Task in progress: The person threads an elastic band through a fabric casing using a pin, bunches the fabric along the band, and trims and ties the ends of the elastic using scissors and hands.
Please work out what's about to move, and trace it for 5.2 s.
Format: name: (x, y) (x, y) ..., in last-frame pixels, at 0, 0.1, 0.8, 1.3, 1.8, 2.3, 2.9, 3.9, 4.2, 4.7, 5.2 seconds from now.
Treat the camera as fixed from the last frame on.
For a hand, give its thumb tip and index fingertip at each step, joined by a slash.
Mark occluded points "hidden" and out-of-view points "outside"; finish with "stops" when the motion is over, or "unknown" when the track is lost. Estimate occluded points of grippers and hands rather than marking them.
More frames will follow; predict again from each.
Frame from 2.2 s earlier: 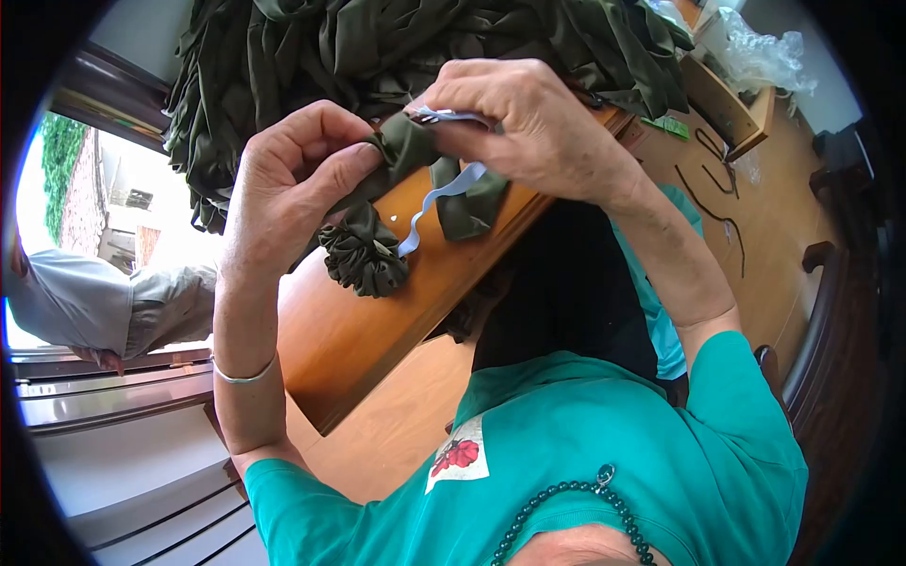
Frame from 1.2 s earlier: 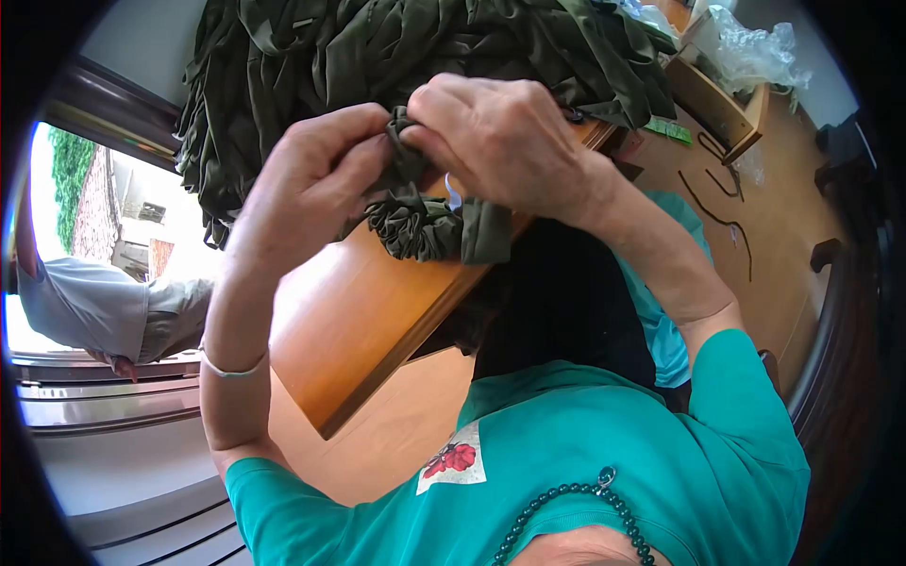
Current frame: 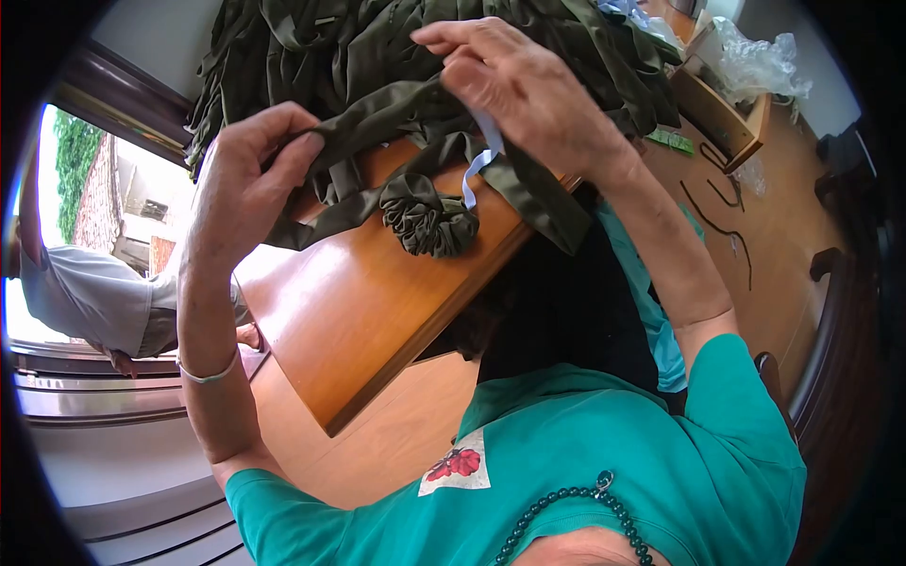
long olive fabric casing: (385, 110) (378, 97) (376, 78) (374, 63) (347, 99) (376, 114) (388, 99) (381, 94) (359, 74) (356, 100) (404, 107)
ruffled olive fabric scrunchie: (429, 221) (429, 221) (429, 221) (429, 221) (429, 221) (429, 221) (429, 221) (477, 152) (461, 176) (447, 179) (450, 182)
white elastic band: (481, 158) (468, 183) (498, 138) (473, 121) (453, 138) (457, 141) (461, 144) hidden hidden (401, 161) (418, 168)
pink binder clip: hidden hidden hidden hidden hidden hidden hidden hidden (432, 167) (408, 206) (408, 209)
left hand: (315, 135)/(318, 145) (336, 111)/(340, 119) (368, 52)/(374, 93) (323, 74)/(335, 106) (294, 126)/(292, 154) (365, 111)/(374, 150) (361, 117)/(362, 147) (347, 102)/(366, 132) (312, 66)/(352, 94) (287, 99)/(301, 114) (379, 100)/(385, 122)
right hand: (440, 80)/(425, 40) (401, 102)/(404, 40) (403, 38)/(436, 20) (382, 13)/(418, 1) (388, 67)/(429, 54) (358, 133)/(399, 79) (411, 75)/(448, 67) (385, 74)/(405, 54) (361, 103)/(375, 59) (386, 51)/(371, 35) (401, 79)/(429, 52)

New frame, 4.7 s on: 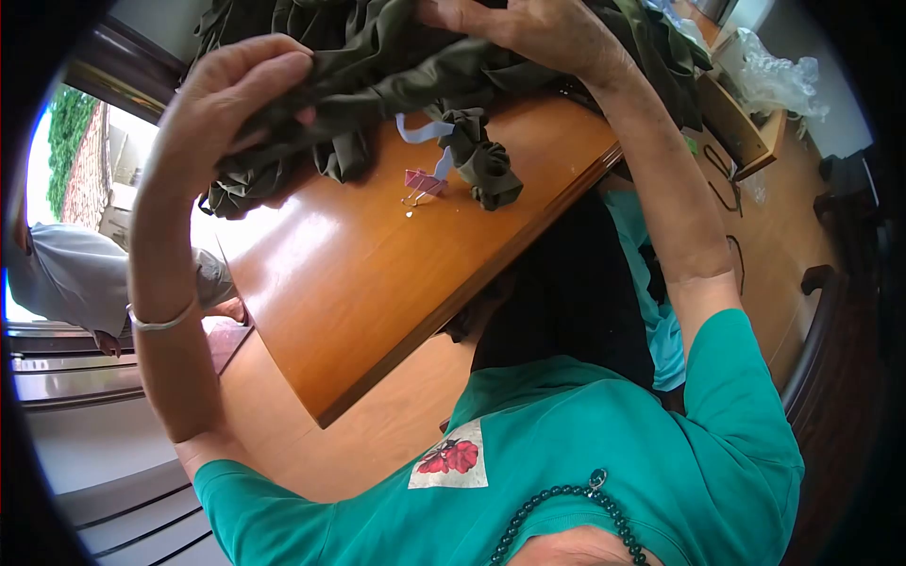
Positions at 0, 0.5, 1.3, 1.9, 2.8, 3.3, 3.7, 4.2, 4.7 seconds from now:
long olive fabric casing: (379, 59) (434, 73) (455, 77) (491, 74) (475, 91) (484, 91) (490, 107) (497, 121) (502, 112)
ruffled olive fabric scrunchie: (478, 158) (480, 162) (480, 162) (486, 164) (470, 169) (464, 189) (477, 197) (481, 200) (490, 210)
white elastic band: (425, 133) (444, 143) (446, 148) (454, 138) (441, 161) (439, 156) (437, 165) (439, 171) (465, 174)
pink binder clip: (423, 184) (422, 187) (422, 187) (422, 187) (422, 187) (422, 187) (422, 187) (422, 187) (443, 191)
left hand: (298, 52)/(312, 72) (408, 61)/(410, 88) (425, 70)/(424, 97) (461, 58)/(469, 79) (445, 73)/(433, 91) (402, 42)/(448, 67) (449, 60)/(442, 93) (457, 72)/(456, 103) (429, 67)/(441, 100)
right hand: (422, 8)/outside (436, 41)/(466, 17) (471, 54)/(484, 25) (497, 68)/(491, 47) (513, 63)/(497, 57) (533, 63)/(499, 56) (553, 95)/(528, 94) (569, 106)/(503, 101) (576, 98)/(529, 90)

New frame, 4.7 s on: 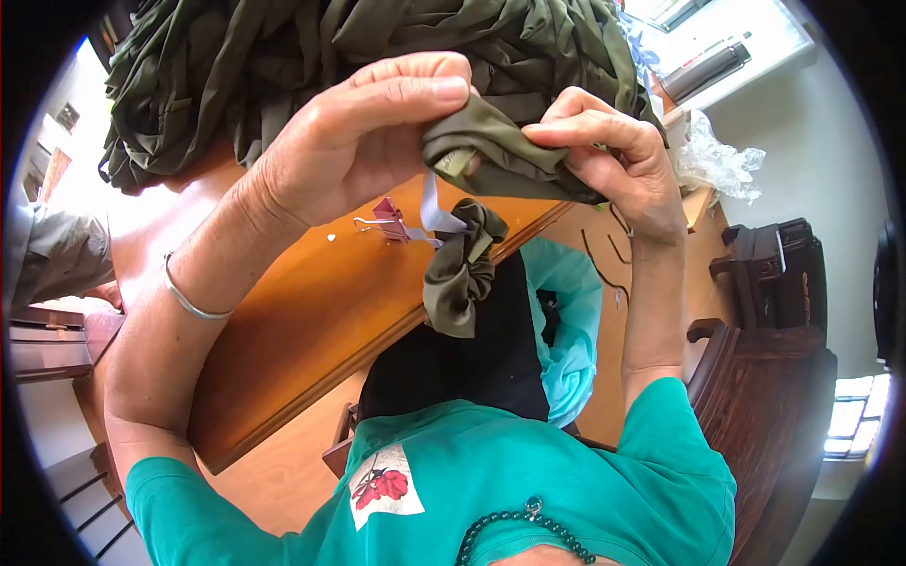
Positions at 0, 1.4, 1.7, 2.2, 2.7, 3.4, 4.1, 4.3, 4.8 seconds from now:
long olive fabric casing: (503, 153) (473, 149) (420, 59) (441, 115) (468, 132) (450, 151) (455, 162) (471, 133) (461, 162)
ruffled olive fabric scrunchie: (462, 263) (454, 305) (332, 210) (314, 204) (313, 215) (310, 225) (310, 232) (311, 221) (316, 224)
white elastic band: (436, 212) (427, 228) (342, 122) (341, 145) (386, 154) (377, 182) (383, 183) (399, 150) (395, 166)
pink binder clip: (389, 221) (405, 238) (304, 191) (285, 186) hidden hidden hidden hidden hidden
left hand: (456, 74)/(444, 117) (468, 75)/(434, 112) outside/(384, 10) (410, 22)/(419, 55) (441, 59)/(432, 109) (447, 98)/(401, 123) (454, 99)/(428, 131) (447, 75)/(440, 110) (456, 111)/(437, 134)
right hand: (572, 159)/(534, 138) (496, 140)/(510, 131) (465, 52)/(456, 59) (476, 122)/(441, 96) (493, 134)/(464, 122) (488, 152)/(466, 138) (479, 174)/(453, 133) (488, 164)/(471, 121) (483, 179)/(465, 149)

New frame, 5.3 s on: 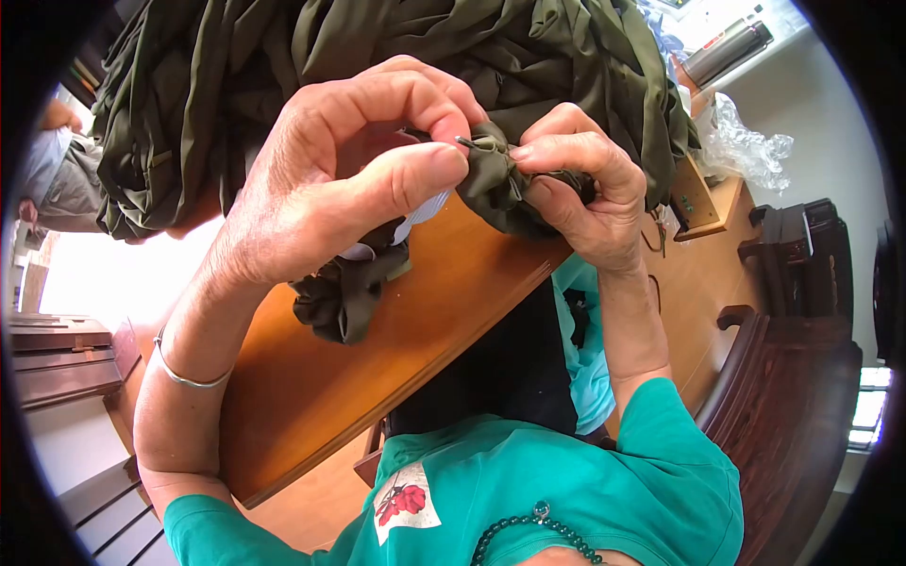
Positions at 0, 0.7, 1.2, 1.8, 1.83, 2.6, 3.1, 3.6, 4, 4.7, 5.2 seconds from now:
long olive fabric casing: (504, 184) (485, 195) (502, 152) (509, 166) (507, 165) (521, 181) (533, 186) (550, 198) (529, 203) (549, 172) (527, 179)
ruffled olive fabric scrunchie: (348, 290) (348, 290) (356, 288) (404, 297) stops
white elastic band: (422, 212) (426, 214) (395, 209) (422, 217) (420, 216) (436, 234) (443, 241) (463, 254) (452, 271) (473, 241) (461, 244)
left hand: (455, 165)/(445, 159) (423, 161)/(440, 149) (375, 141)/(366, 163) (394, 148)/(366, 180) (395, 148)/(365, 180) (413, 174)/(381, 215) (439, 174)/(408, 214) (440, 201)/(373, 239) (436, 218)/(412, 245) (452, 192)/(446, 231) (450, 188)/(414, 229)
right hand: (515, 192)/(511, 159) (492, 198)/(493, 161) (558, 174)/(568, 130) (565, 181)/(566, 137) (564, 185)/(565, 144) (583, 183)/(586, 162) (566, 207)/(592, 172) (619, 192)/(626, 188) (569, 206)/(584, 172) (623, 158)/(620, 154) (584, 170)/(598, 166)

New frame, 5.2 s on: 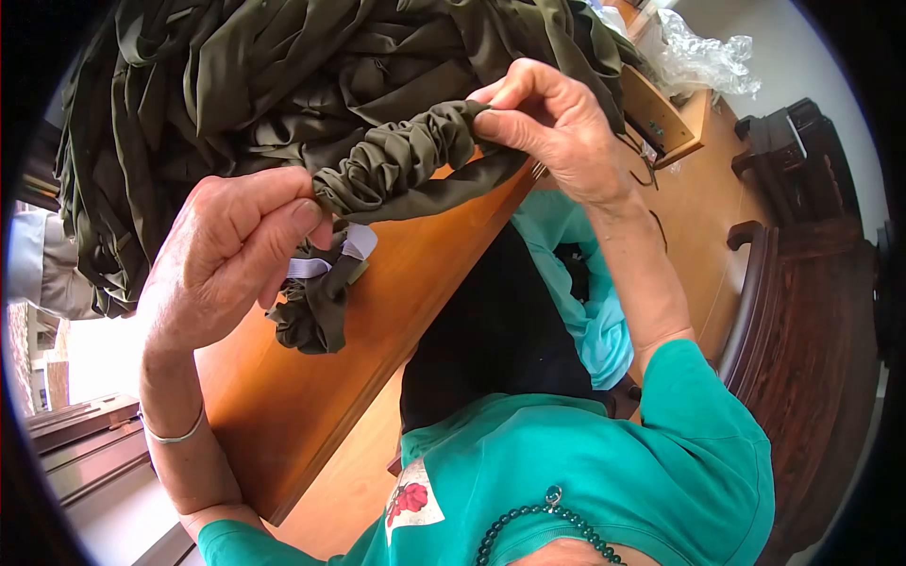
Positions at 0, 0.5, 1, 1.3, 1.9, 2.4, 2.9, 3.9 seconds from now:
long olive fabric casing: (408, 156) (409, 148) (410, 190) (402, 167) (416, 149) (417, 147) (407, 167) (405, 75)
white elastic band: (358, 242) (353, 241) (364, 258) (354, 246) (356, 234) (361, 232) (359, 239) (339, 208)
left hand: (315, 197)/(313, 242) (305, 190)/(315, 247) (319, 207)/(318, 245) (315, 193)/(320, 219) (302, 186)/(300, 224) (304, 182)/(309, 212) (312, 184)/(307, 223) (287, 149)/(315, 164)
right hand: (480, 123)/(497, 113) (478, 124)/(466, 106) (455, 182)/(442, 146) (463, 153)/(448, 114) (486, 146)/(495, 115) (501, 142)/(507, 113) (463, 164)/(472, 127) (458, 87)/(448, 8)

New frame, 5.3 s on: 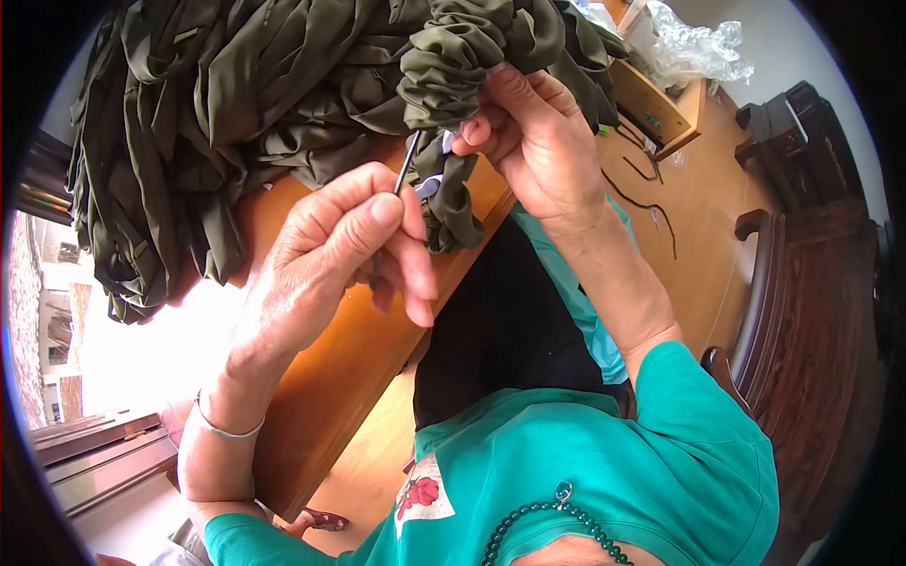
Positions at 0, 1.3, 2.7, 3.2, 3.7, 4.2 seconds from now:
long olive fabric casing: (460, 59) (305, 131) (307, 141) (322, 169) (335, 162) (344, 200)
ruffled olive fabric scrunchie: (450, 205) (373, 266) (368, 271) (347, 299) (345, 292) (353, 298)
white elastic band: (439, 163) (328, 257) (314, 261) hidden hidden hidden
thin metal threading pin: (406, 163) (288, 323) (282, 312) (284, 312) (270, 317) hidden
left hand: (387, 185)/(411, 234) (229, 139)/(244, 99) (224, 135)/(237, 104) (259, 137)/(262, 107) (245, 139)/(253, 96) (343, 172)/(328, 145)
right hand: (498, 63)/(463, 81) (388, 99)/(359, 82) (421, 109)/(399, 94) (373, 179)/(374, 164) (420, 143)/(406, 169) (380, 186)/(383, 180)

